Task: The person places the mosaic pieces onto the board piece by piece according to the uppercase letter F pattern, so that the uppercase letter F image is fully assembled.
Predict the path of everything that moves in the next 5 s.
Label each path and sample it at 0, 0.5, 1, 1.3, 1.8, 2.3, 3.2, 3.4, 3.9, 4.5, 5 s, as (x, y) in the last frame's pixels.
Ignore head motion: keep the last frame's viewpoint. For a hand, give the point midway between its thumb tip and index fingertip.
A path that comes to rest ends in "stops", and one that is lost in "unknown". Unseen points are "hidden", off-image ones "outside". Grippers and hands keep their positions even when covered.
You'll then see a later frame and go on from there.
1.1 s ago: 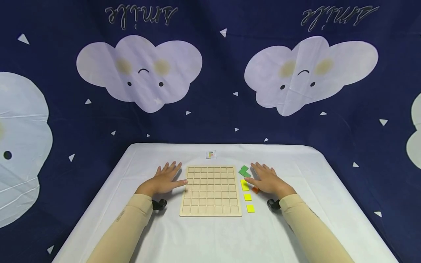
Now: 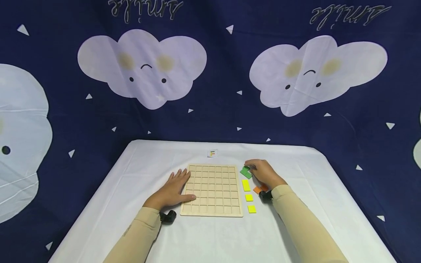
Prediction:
green square mosaic tile: (247, 168) (246, 169) (246, 169) (246, 166) (236, 166) (228, 166) (210, 174) (208, 174) stops
right hand: (248, 168) (246, 170) (246, 169) (246, 167) (236, 166) (227, 167) (211, 173) (208, 174) (205, 174) (205, 175) (208, 174)

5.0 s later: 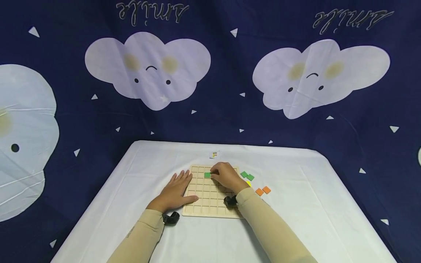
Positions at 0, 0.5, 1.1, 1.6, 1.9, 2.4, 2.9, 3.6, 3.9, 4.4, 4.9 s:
right hand: (210, 175) (222, 171) (240, 167) (248, 168) (251, 170) (251, 172) (250, 174) (249, 178) (251, 178) (251, 177) (245, 175)

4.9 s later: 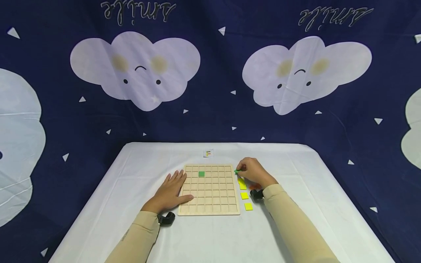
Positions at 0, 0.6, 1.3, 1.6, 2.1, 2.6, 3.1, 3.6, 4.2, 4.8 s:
green square mosaic tile: (237, 171) (224, 172) (213, 174) (209, 175) stops
right hand: (238, 173) (225, 173) (213, 174) (209, 176) (208, 176) (211, 175) (232, 170) (243, 172) stops

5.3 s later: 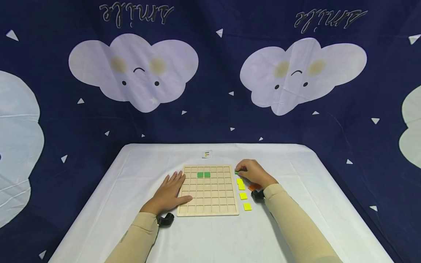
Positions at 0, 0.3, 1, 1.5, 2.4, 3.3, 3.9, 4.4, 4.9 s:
green square mosaic tile: (237, 172) (234, 172) (224, 172) (214, 175) stops
right hand: (238, 172) (235, 172) (224, 172) (215, 175) (214, 176) (237, 175) (239, 180) stops

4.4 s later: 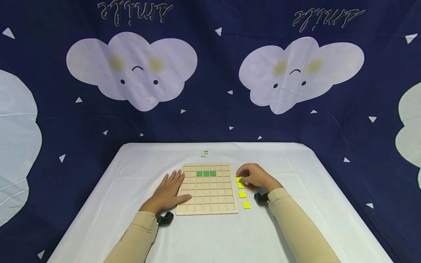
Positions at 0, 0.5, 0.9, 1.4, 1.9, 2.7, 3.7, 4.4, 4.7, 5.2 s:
yellow square mosaic tile: (239, 180) (239, 180) (239, 179) (238, 178) (231, 175) (211, 176) (200, 180) stops
right hand: (239, 179) (240, 180) (240, 180) (239, 179) (232, 175) (212, 177) (200, 181) (204, 181) (221, 177) (239, 184)

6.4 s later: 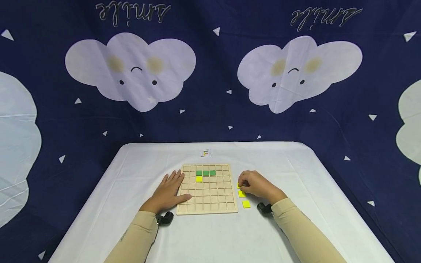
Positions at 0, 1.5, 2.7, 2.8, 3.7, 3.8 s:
yellow square mosaic tile: (239, 186) (213, 184) (198, 187) stops
right hand: (241, 189) (214, 184) (197, 188) (197, 188) (216, 182) (221, 181)

